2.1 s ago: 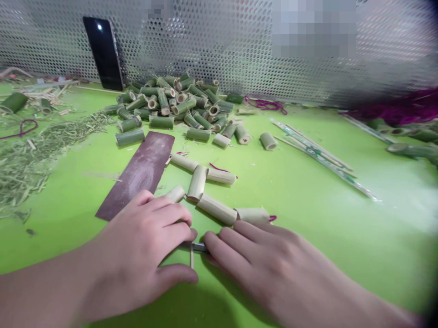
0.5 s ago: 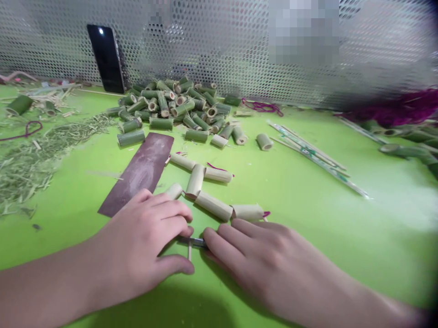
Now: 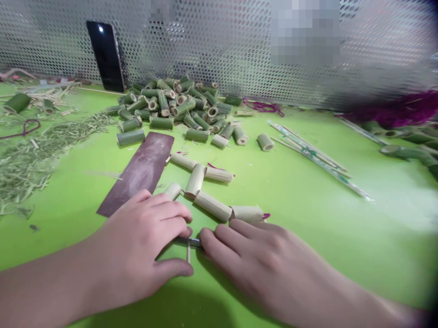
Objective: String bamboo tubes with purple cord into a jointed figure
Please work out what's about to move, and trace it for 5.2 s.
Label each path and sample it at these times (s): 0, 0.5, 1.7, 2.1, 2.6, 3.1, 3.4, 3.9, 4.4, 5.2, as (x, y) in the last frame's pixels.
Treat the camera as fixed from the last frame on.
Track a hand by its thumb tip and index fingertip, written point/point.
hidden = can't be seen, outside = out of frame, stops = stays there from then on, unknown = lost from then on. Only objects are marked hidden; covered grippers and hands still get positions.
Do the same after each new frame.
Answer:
left hand: (195, 265)/(188, 239) (198, 264)/(186, 238) (193, 264)/(182, 238) (191, 265)/(185, 239) (193, 265)/(186, 239) (192, 259)/(184, 238) (190, 260)/(183, 237) (191, 267)/(188, 242) (189, 270)/(185, 244) (189, 272)/(183, 242)
right hand: (218, 248)/(211, 251) (219, 248)/(210, 251) (209, 247)/(213, 252) (208, 248)/(212, 255) (207, 244)/(212, 252) (212, 250)/(206, 252) (208, 249)/(208, 254) (215, 255)/(210, 256) (218, 251)/(217, 252) (211, 253)/(212, 256)

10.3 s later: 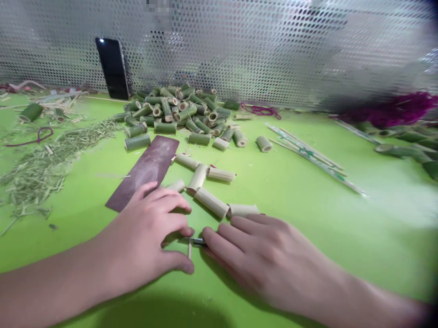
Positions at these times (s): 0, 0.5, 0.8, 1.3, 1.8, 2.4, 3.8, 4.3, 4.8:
left hand: (199, 268)/(189, 240) (195, 261)/(186, 240) (194, 257)/(188, 238) (191, 259)/(190, 236) (189, 258)/(183, 236) (194, 264)/(183, 237) (190, 259)/(192, 236) stops

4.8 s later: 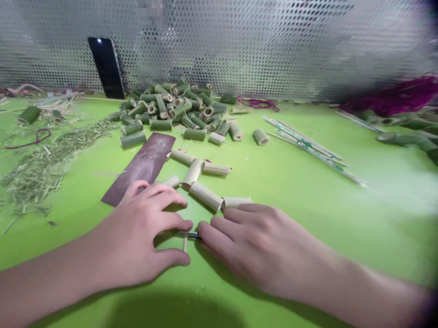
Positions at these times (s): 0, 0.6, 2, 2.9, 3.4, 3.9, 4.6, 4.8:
left hand: (187, 254)/(192, 230) (188, 248)/(191, 229) (185, 249)/(202, 216) (186, 248)/(204, 218) (187, 249)/(202, 214) (189, 251)/(203, 215) (186, 245)/(203, 211) (186, 247)/(202, 210)

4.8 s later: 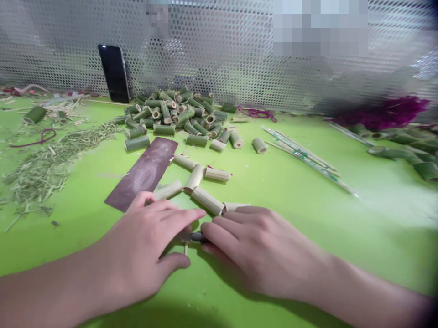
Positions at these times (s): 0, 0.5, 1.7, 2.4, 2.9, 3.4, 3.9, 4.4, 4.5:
red utility knife: (197, 237) (195, 240) hidden (307, 163) stops
short thin bamboo peg: (186, 246) (186, 245) (180, 210) (182, 215) (184, 222) (189, 228) (187, 211) (224, 168) (247, 163)
jointed bamboo tube figure strung with purple cord: (194, 179) (194, 179) (194, 179) (194, 179) (194, 179) (196, 180) (203, 182) (202, 186) (206, 195)
left hand: (187, 251)/(204, 214) (190, 255)/(205, 213) (182, 221)/(193, 198) (186, 228)/(193, 201) (186, 233)/(199, 211) (186, 235)/(199, 216) (194, 222)/(194, 194) (233, 177)/(230, 147) (253, 176)/(257, 140)
right hand: (204, 239)/(214, 246) (206, 243)/(213, 251) (264, 213)/(259, 215) unknown

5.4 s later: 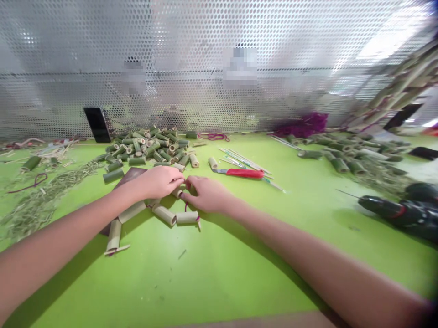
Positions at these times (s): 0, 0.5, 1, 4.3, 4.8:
left hand: (183, 181)/(184, 185) (178, 188)/(179, 185) (172, 194)/(175, 187) unknown
right hand: (182, 192)/(187, 192) (189, 183)/(190, 190) (194, 184)/(199, 194) (187, 195)/(196, 203) (187, 194)/(196, 202)

